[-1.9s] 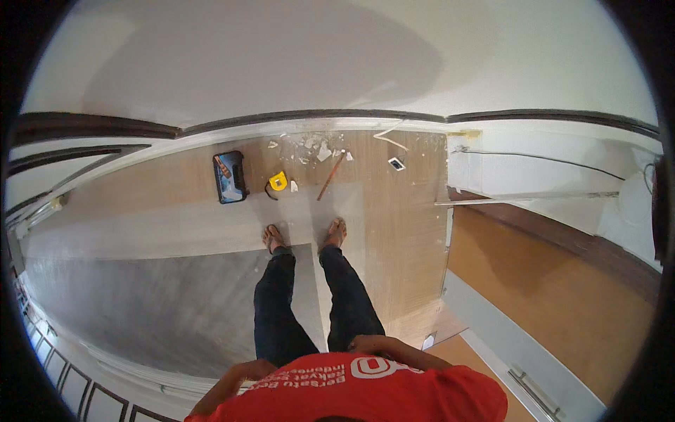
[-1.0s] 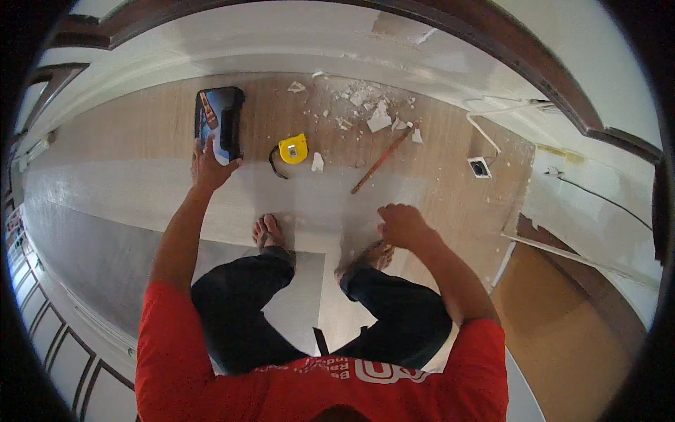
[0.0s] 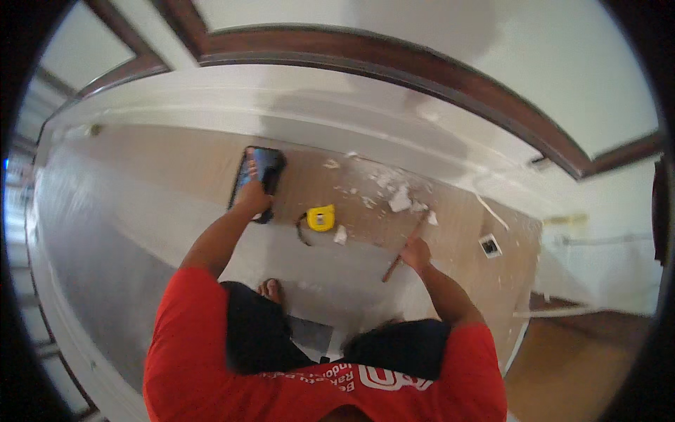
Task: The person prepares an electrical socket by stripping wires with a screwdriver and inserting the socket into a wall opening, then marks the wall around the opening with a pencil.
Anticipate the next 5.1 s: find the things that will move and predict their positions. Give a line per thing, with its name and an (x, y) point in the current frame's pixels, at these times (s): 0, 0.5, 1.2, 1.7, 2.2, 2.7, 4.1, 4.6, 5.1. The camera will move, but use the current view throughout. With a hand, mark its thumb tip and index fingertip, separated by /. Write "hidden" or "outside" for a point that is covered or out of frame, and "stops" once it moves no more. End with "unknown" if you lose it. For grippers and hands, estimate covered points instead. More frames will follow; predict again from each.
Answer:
black plastic tool case: (259, 181) (258, 185) (257, 191) (249, 192) stops
orange and black screwdriver: hidden hidden (251, 202) (251, 202) (252, 193) (242, 186) (281, 168) (284, 177) (278, 166)
left hand: (272, 199)/(257, 193) (270, 193)/(264, 185) (243, 196)/(234, 191) (216, 185)/(209, 179) (260, 207)/(252, 202) (251, 200)/(256, 190) (248, 148)/(273, 116) (272, 182)/(289, 129) (244, 145)/(273, 124)
right hand: (399, 249)/(405, 246) (397, 249)/(404, 250) (376, 234)/(383, 230) (350, 234)/(353, 225) (347, 264)/(350, 257) (339, 234)/(346, 229) (323, 209)/(336, 168) (320, 208)/(332, 164) (331, 185)/(311, 177)

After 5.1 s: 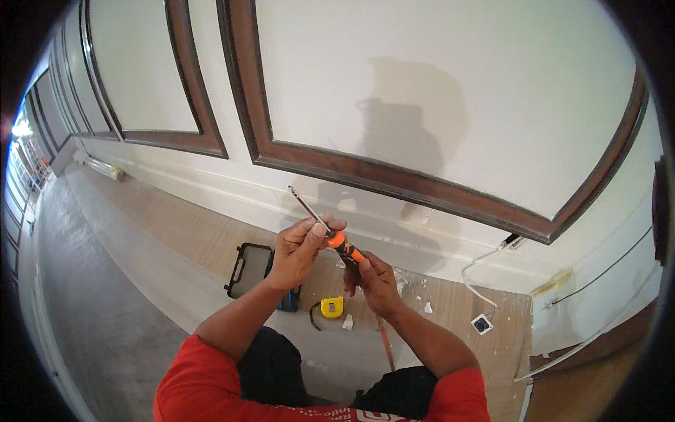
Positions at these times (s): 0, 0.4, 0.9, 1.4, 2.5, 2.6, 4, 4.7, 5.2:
orange and black screwdriver: (337, 241) (326, 242) (377, 297) (487, 332) (489, 358) (490, 360) (525, 341) (542, 370) (535, 359)
white square electrical socket: (481, 324) (481, 324) (481, 324) (481, 324) (479, 352) (480, 354) (487, 332) (513, 352) (506, 345)
white electrical cable: (464, 272) (464, 272) (464, 272) (464, 272) (455, 277) (456, 280) (469, 253) (473, 285) (465, 279)
left hand: (316, 225)/(332, 217) (284, 210)/(295, 204) (345, 261)/(350, 238) (353, 274)/(356, 264) (433, 316)/(430, 310) (433, 318)/(431, 312) (483, 293)/(479, 297) (493, 329)/(482, 329) (480, 304)/(472, 317)
right hand: (363, 261)/(347, 258) (346, 258)/(329, 257) (360, 312)/(363, 304) (477, 328)/(486, 335) (474, 348)/(477, 357) (474, 351)/(478, 359) (486, 339)/(501, 352) (513, 356)/(521, 366) (517, 350)/(518, 354)

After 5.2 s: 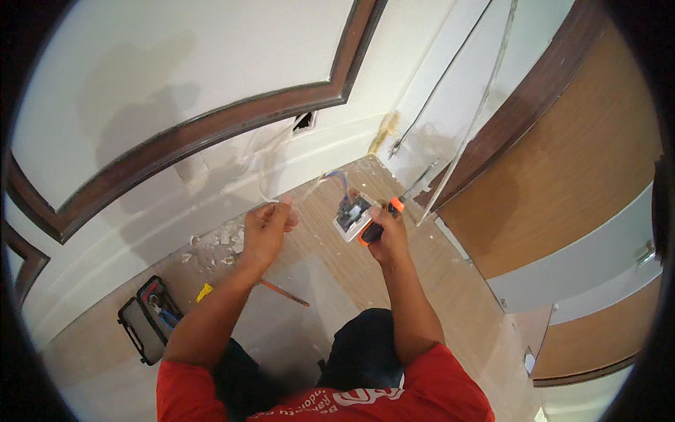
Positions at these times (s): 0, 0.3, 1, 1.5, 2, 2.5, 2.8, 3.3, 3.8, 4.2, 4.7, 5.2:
orange and black screwdriver: (395, 206) (387, 217) (411, 204) (411, 203) (405, 202) (364, 223) (385, 213) (396, 226) (377, 229) (377, 228) (378, 228) (368, 233)
white square electrical socket: (354, 214) (365, 209) (376, 210) (373, 214) (368, 221) (350, 228) (341, 222) (346, 234) (334, 245) (336, 243) (342, 244) (331, 248)
white electrical cable: (262, 190) (264, 193) (269, 192) (273, 186) (256, 192) (243, 194) (236, 193) (241, 193) (237, 181) (239, 185) (245, 198) (250, 167)
left hand: (290, 200)/(298, 216) (312, 220)/(315, 240) (305, 212)/(293, 183) (344, 192)/(351, 174) (339, 202)/(338, 196) (319, 218)/(310, 223) (310, 212)/(299, 217) (322, 221)/(309, 223) (309, 225)/(297, 225) (311, 225)/(302, 226) (295, 244)/(293, 253) (305, 206)/(312, 200)
right hand: (370, 210)/(376, 213) (394, 199)/(364, 194) (390, 205)/(388, 201) (380, 203)/(389, 207) (376, 199)/(378, 208) (354, 202)/(342, 213) (367, 208)/(366, 215) (373, 228)/(376, 232) (358, 235)/(360, 240) (355, 238)/(356, 240) (358, 238)/(358, 240) (353, 244)/(351, 246)

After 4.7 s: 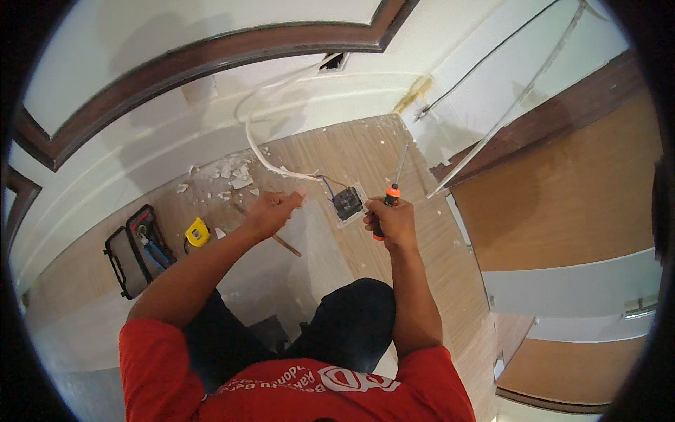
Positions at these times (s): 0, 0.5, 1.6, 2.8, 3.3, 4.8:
orange and black screwdriver: (391, 195) (380, 198) (407, 208) (385, 193) stops
white square electrical socket: (349, 204) (337, 208) (343, 189) stops
white electrical cable: (250, 137) (261, 102) (229, 115) (227, 110) stops
left hand: (298, 196)/(293, 204) (317, 157)/(326, 151) (281, 143)/(291, 143) stops
right hand: (367, 202)/(367, 203) (361, 206)/(358, 208) (383, 202)/(381, 207) (382, 196)/(373, 193) stops

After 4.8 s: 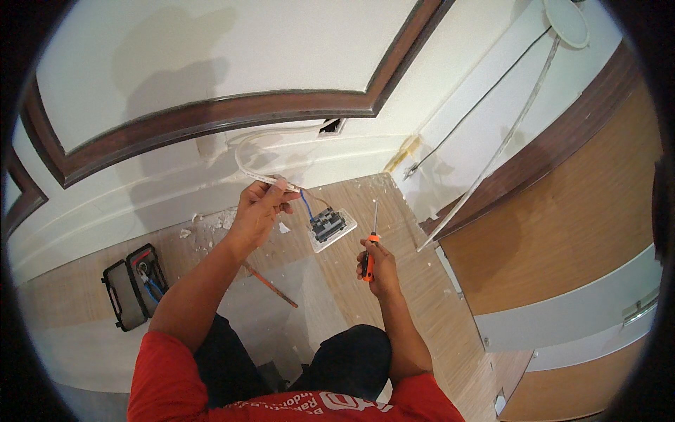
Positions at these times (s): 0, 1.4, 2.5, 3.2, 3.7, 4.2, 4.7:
orange and black screwdriver: (372, 242) (375, 241) (366, 253) (359, 263) (369, 261) (387, 251) (379, 249)
white electrical cable: (237, 155) (241, 150) (247, 144) (243, 141) (237, 145) stops
left hand: (280, 183)/(287, 184) (280, 181)/(285, 184) (285, 184)/(286, 186) (294, 185)/(293, 186) (293, 182)/(293, 185) (280, 174)/(284, 179) (282, 176)/(284, 182)
right hand: (369, 242)/(361, 243) (371, 241)/(364, 242) (370, 271)/(375, 255) (368, 282)/(377, 266) (379, 278)/(387, 265) (396, 264)/(398, 256) (389, 261)/(390, 254)

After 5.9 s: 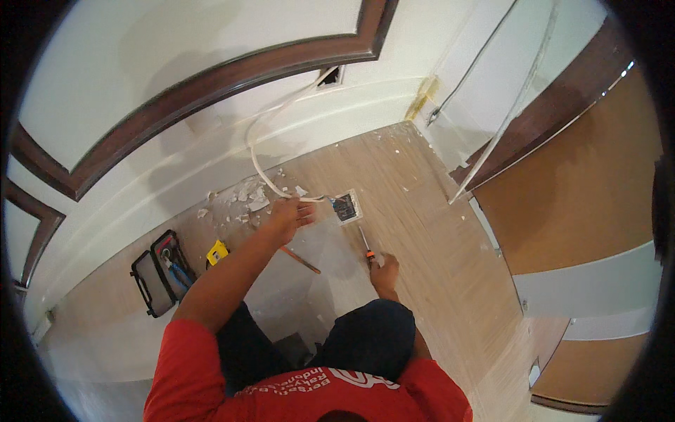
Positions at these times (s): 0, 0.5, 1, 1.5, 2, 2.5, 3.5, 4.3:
orange and black screwdriver: (370, 255) (378, 257) (369, 276) (376, 276) (330, 246) (226, 258) (179, 276) (180, 279)
white square electrical socket: (346, 207) (351, 209) (361, 197) (356, 190) stops
white electrical cable: (250, 143) (261, 150) (276, 162) (284, 171) stops
left hand: (297, 194)/(304, 200) (300, 193)/(311, 200) (318, 197)/(327, 200) (325, 201)/(324, 205) (253, 237)/(247, 242) (224, 268)/(231, 260) (174, 279)/(169, 273) (160, 312)/(169, 312)
right hand: (375, 259)/(382, 252) (385, 242)/(393, 234) (365, 292)/(375, 282) (367, 289)/(375, 282) (334, 265)/(327, 246) (232, 281)/(224, 263) (277, 253)/(276, 243) (290, 246)/(290, 237)

